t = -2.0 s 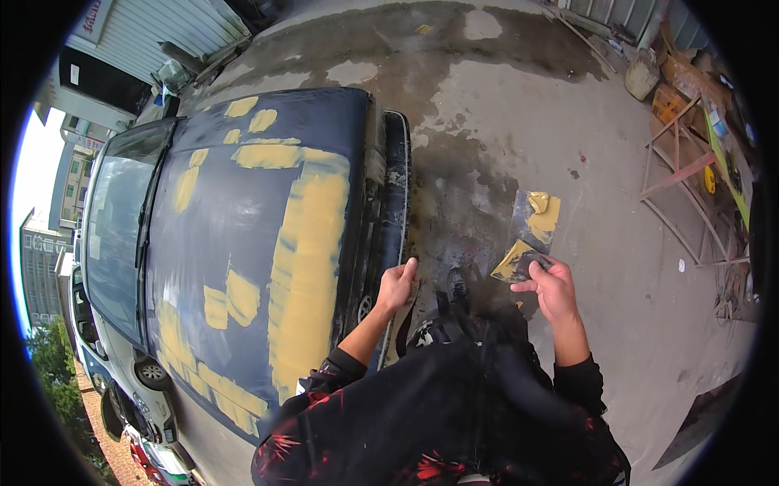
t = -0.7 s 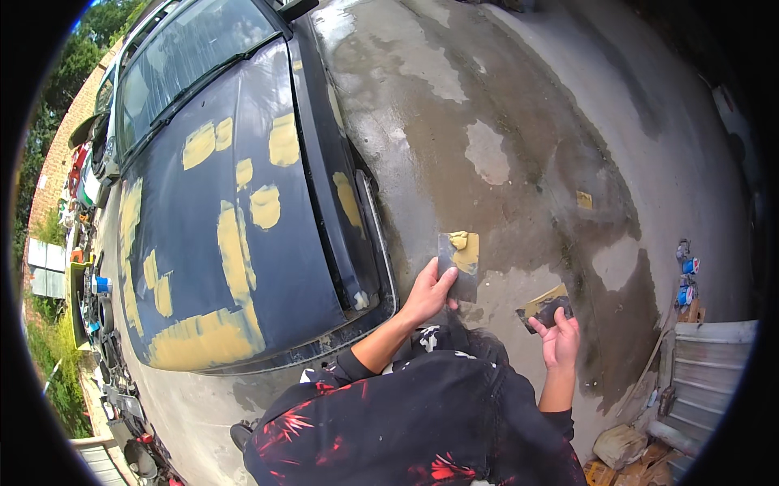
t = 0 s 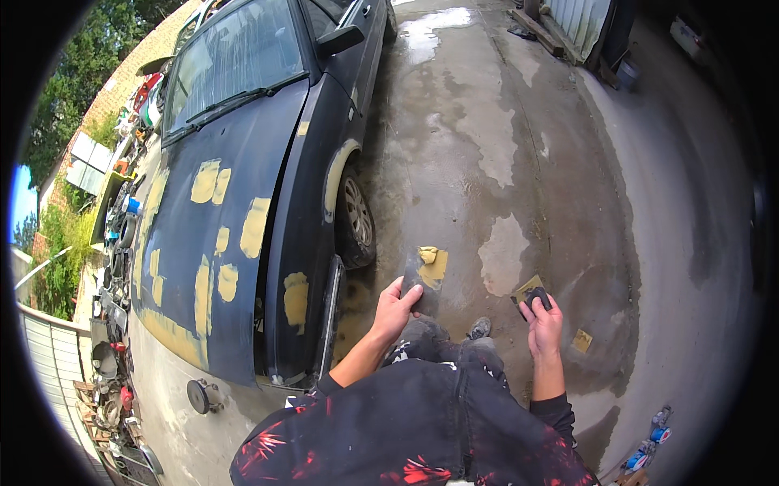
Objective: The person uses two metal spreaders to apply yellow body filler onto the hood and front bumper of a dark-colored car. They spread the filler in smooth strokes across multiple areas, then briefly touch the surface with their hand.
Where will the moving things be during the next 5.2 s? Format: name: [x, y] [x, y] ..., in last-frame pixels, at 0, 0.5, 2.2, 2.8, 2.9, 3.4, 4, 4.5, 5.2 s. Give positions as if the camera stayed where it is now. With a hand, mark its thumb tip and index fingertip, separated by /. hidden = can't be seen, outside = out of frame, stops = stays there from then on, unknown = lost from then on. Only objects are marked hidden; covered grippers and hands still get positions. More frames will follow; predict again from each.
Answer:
metal spreader with a blob of yellow filler: [425, 275] [408, 186] [310, 88] [313, 88] [312, 88] [310, 90] stops
metal spreader with a yellow-smeared edge: [531, 298] [507, 174] [366, 97] [367, 100] [362, 101] [364, 95] [359, 101] stops
left hand: [420, 286]/[424, 283] [407, 191]/[409, 190] [315, 91]/[310, 92] [315, 88]/[309, 88] [315, 89]/[310, 88] [313, 89]/[307, 90] stops
right hand: [536, 297]/[534, 290] [509, 173]/[504, 168] [372, 106]/[364, 102] [362, 91]/[361, 97] [357, 93]/[358, 99] [370, 102]/[362, 99] [364, 109]/[356, 107] stops

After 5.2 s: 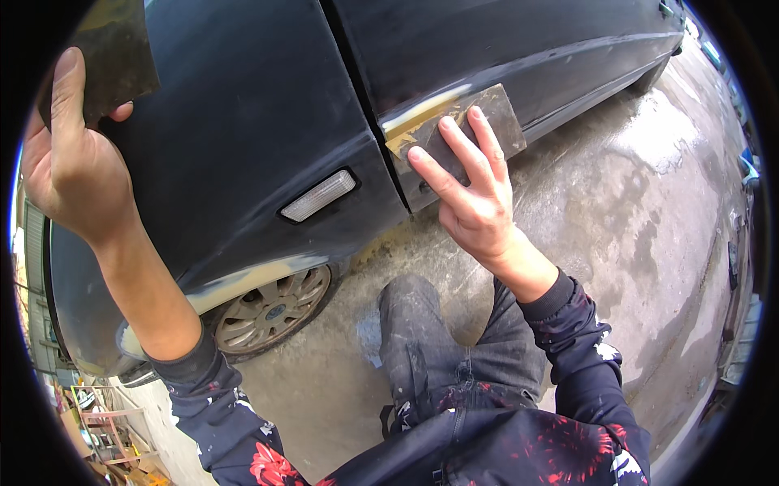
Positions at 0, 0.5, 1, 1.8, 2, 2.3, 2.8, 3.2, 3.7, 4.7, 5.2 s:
metal spreader with a yellow-smeared edge: [456, 137] [455, 168] [485, 119] [468, 131] [457, 135] [458, 161] [463, 132] [452, 155] [477, 171] [465, 127] [463, 133]
left hand: [79, 75]/[85, 44] [81, 88]/[84, 55] [88, 86]/[88, 50] [95, 77]/[85, 47] [89, 84]/[81, 49] [84, 60]/[91, 44] [77, 67]/[91, 45] [81, 85]/[83, 51] [88, 81]/[86, 49] [75, 72]/[94, 51] [74, 72]/[94, 51]
right hand: [453, 180]/[412, 157] [452, 204]/[418, 185] [486, 160]/[447, 128] [463, 173]/[423, 146] [454, 174]/[414, 149] [457, 195]/[422, 177] [455, 177]/[416, 152] [449, 187]/[410, 164] [472, 200]/[439, 181] [465, 170]/[417, 133] [463, 176]/[417, 138]

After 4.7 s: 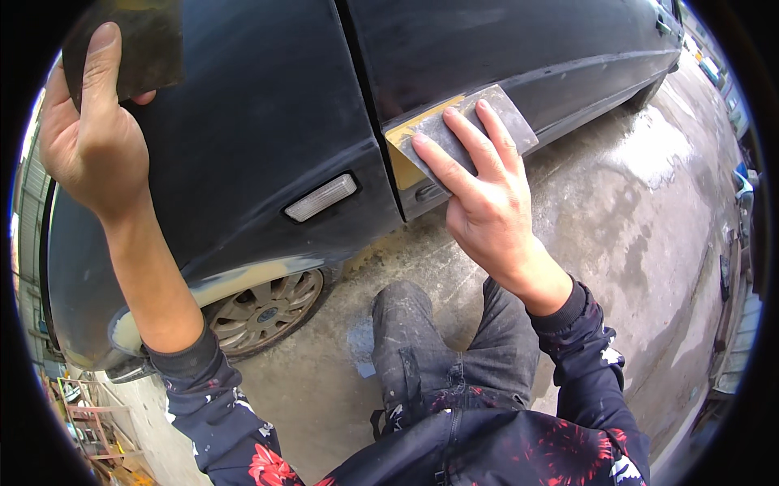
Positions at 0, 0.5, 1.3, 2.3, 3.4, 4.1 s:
metal spreader with a yellow-smeared edge: [463, 139] [460, 144] [458, 157] [463, 166] [495, 119] [494, 149]
left hand: [95, 53]/[115, 35] [94, 52]/[114, 35] [98, 57]/[112, 26] [111, 66]/[109, 32] [101, 50]/[120, 29] [100, 60]/[106, 40]
right hand: [461, 179]/[417, 142] [459, 185]/[417, 146] [456, 189]/[417, 161] [463, 199]/[427, 166] [493, 156]/[456, 111] [485, 178]/[461, 147]

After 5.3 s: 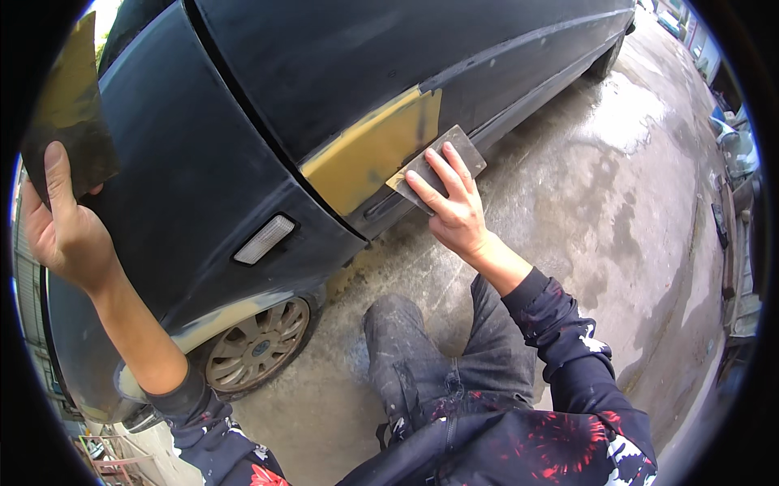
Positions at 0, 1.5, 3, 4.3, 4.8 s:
metal spreader with a yellow-smeared edge: [437, 171] [403, 147] [384, 136] [389, 163] [414, 175]
left hand: [57, 162]/[60, 140] [54, 144]/[69, 129] [58, 142]/[64, 124] stops
right hand: [438, 194]/[404, 174] [411, 191]/[360, 152] [400, 175]/[344, 138] [399, 197]/[349, 163] [416, 204]/[385, 171]

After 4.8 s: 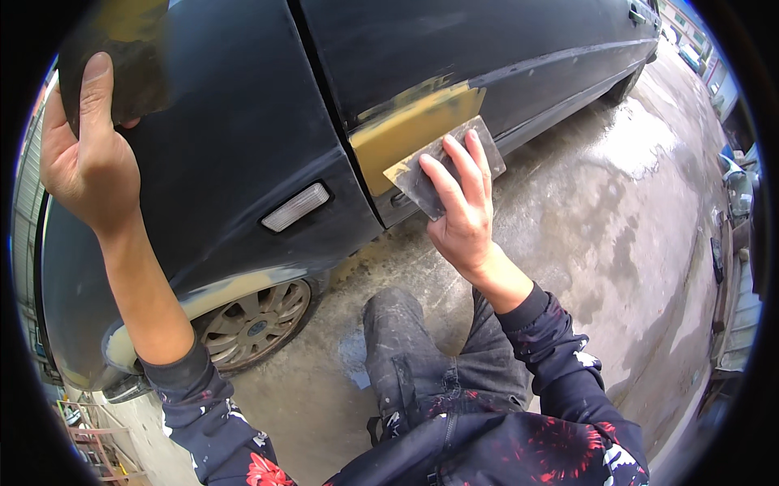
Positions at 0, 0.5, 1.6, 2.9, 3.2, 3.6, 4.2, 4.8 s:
metal spreader with a blob of yellow filler: [116, 56] [116, 55] [116, 49] [116, 42] [113, 44] [98, 65] [93, 93] [85, 104]
metal spreader with a yellow-smeared edge: [446, 166] [429, 178] [452, 132] [483, 125] [524, 113] [553, 146] [521, 97] [521, 106]
left hand: [100, 64]/[111, 51] [94, 70]/[109, 49] [92, 75]/[105, 55] [98, 71]/[111, 60] [95, 78]/[104, 65] [80, 106]/[87, 90] [75, 126]/[79, 116] [73, 144]/[70, 129]
right hand: [442, 196]/[420, 158] [434, 198]/[406, 169] [453, 168]/[422, 125] [488, 155]/[455, 110] [527, 138]/[510, 103] [552, 168]/[544, 134] [516, 121]/[509, 86] [513, 126]/[507, 93]

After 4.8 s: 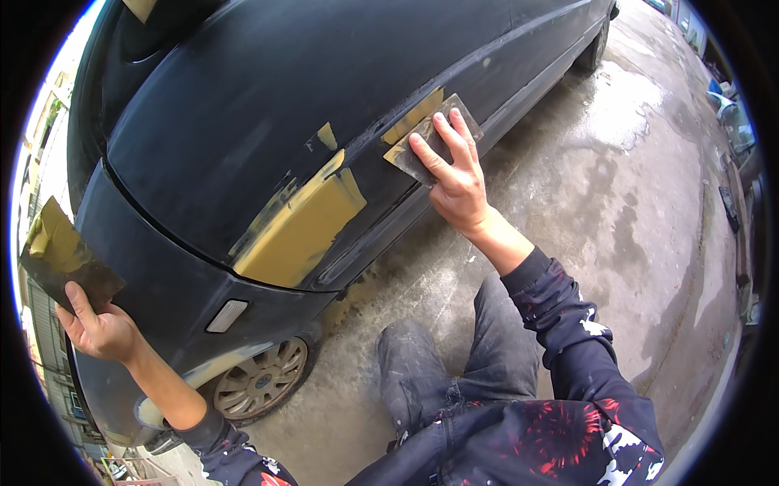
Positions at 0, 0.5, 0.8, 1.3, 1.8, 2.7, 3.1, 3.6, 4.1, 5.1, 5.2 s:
metal spreader with a blob of yellow filler: [69, 259] [69, 259] [69, 257] [70, 257] [70, 257] [72, 255] [72, 251] [73, 248] [73, 247] [442, 264] [452, 264]
metal spreader with a yellow-smeared edge: [433, 141] [431, 141] [432, 128] [441, 135] [441, 147] [435, 117] [452, 136] [442, 117] [465, 134] [517, 114] [515, 104]
left hand: [72, 290]/[66, 278] [71, 292]/[64, 278] [71, 289]/[65, 276] [71, 289]/[65, 276] [72, 290]/[65, 276] [74, 287]/[68, 275] [73, 283]/[69, 268] [74, 283]/[74, 268] [75, 279]/[71, 266] [434, 275]/[434, 268] [444, 272]/[441, 266]
right hand: [434, 163]/[406, 137] [434, 165]/[405, 136] [428, 157]/[405, 125] [434, 160]/[415, 130] [439, 169]/[414, 138] [445, 147]/[410, 114] [454, 162]/[424, 134] [457, 143]/[413, 113] [477, 160]/[448, 127] [523, 142]/[500, 113] [519, 132]/[497, 103]

